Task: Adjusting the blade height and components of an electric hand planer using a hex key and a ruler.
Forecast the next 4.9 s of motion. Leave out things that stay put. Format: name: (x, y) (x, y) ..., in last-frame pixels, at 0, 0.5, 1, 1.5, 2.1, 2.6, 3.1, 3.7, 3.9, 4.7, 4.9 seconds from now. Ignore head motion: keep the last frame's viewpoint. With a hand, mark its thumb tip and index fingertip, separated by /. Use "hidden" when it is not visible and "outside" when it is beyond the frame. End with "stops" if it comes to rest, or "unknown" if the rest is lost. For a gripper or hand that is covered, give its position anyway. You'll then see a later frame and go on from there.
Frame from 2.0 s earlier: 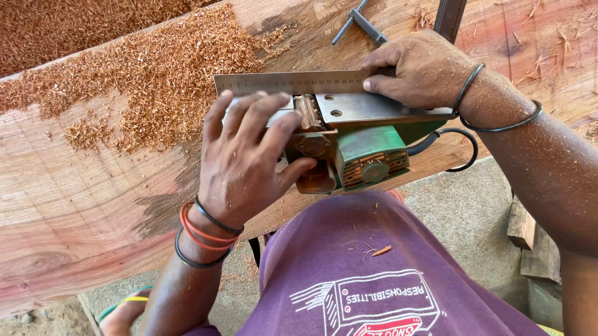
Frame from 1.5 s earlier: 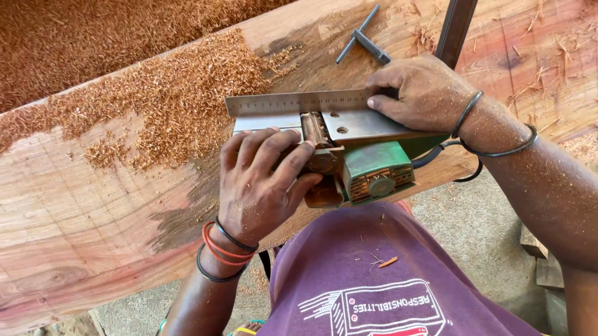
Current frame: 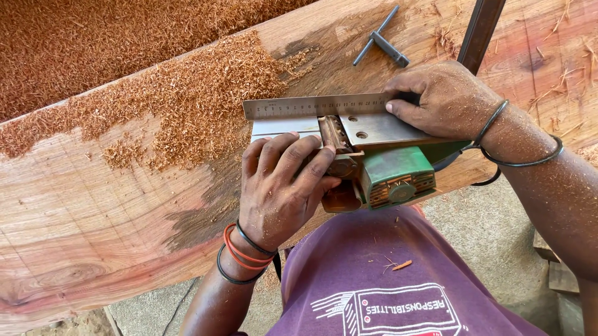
left hand: (335, 179)/(329, 150) (336, 181)/(332, 148) (336, 180)/(333, 148) (334, 180)/(333, 149) (334, 178)/(332, 147) (334, 180)/(331, 149) (333, 179)/(331, 147) (336, 177)/(329, 151) (335, 178)/(329, 151) (335, 178)/(332, 161) (336, 177)/(333, 164)

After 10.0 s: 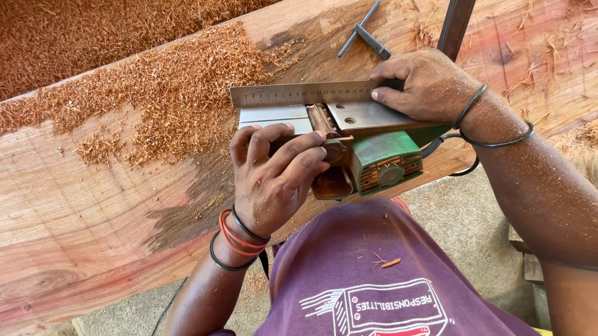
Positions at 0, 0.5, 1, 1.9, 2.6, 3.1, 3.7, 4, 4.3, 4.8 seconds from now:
left hand: (322, 163)/(319, 155) (323, 163)/(320, 156) (324, 163)/(321, 156) (326, 163)/(319, 136) stops

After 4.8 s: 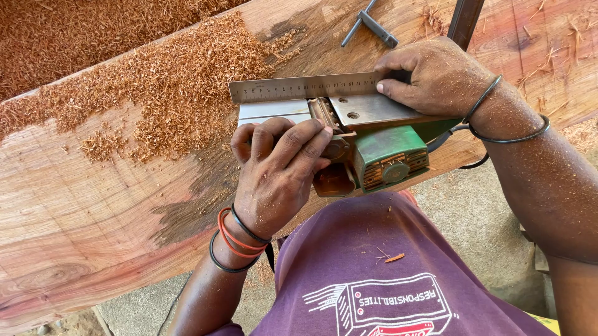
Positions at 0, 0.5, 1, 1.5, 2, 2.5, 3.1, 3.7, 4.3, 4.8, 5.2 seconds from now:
steel try square ruler with black handle: (343, 84) (343, 84) (345, 84) (363, 99) (359, 102) (358, 104) (357, 104) (359, 103) (360, 103) (361, 102) (379, 59)
right hand: (382, 87)/(381, 72) (382, 88)/(380, 70) (381, 90)/(379, 71) (410, 107)/(413, 91) (405, 112)/(405, 93) (402, 112)/(401, 93) (401, 113)/(400, 94) (403, 112)/(402, 96) (402, 112)/(401, 97) (402, 113)/(401, 98) (427, 78)/(426, 60)

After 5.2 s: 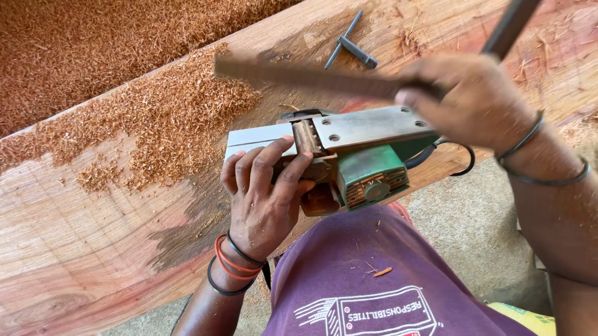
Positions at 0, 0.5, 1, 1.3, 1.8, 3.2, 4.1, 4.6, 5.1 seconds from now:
steel try square ruler with black handle: (353, 84) (440, 6) outside stops
dark T-handle socket wrench: (351, 48) (351, 48) (349, 41) (347, 49) (341, 45) (304, 96) (308, 97) stops
left hand: (309, 181)/(306, 154) (313, 189)/(305, 157) (314, 194)/(327, 147) (312, 195)/(324, 154) (311, 201)/(323, 162) stops
right hand: (404, 95)/(403, 77) (452, 43)/(455, 36) (362, 59)/(358, 41) (358, 64)/(357, 44) (356, 69)/(347, 53) (340, 118)/(323, 113) (334, 116)/(325, 105) (327, 113)/(321, 103) (325, 110)/(319, 101)

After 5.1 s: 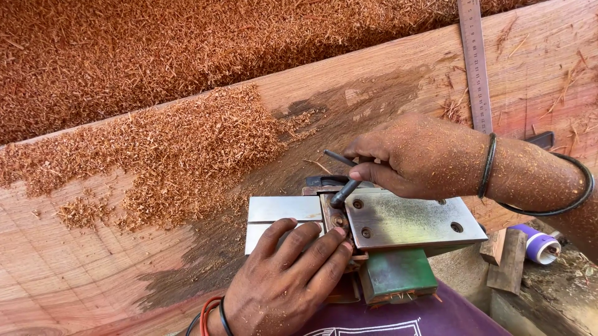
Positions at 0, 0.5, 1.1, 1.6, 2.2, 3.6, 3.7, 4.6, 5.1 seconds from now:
dark T-handle socket wrench: (353, 180) (354, 179) (355, 179) (357, 179) (375, 213) (370, 221) (369, 221) (373, 210) (356, 186)
right hand: (355, 178)/(347, 159) (355, 176)/(349, 158) (349, 174)/(357, 166) (351, 176)/(362, 166) (402, 220)/(385, 205) (392, 230)/(372, 212) (392, 229)/(370, 208) (402, 214)/(379, 200) (387, 187)/(362, 178)

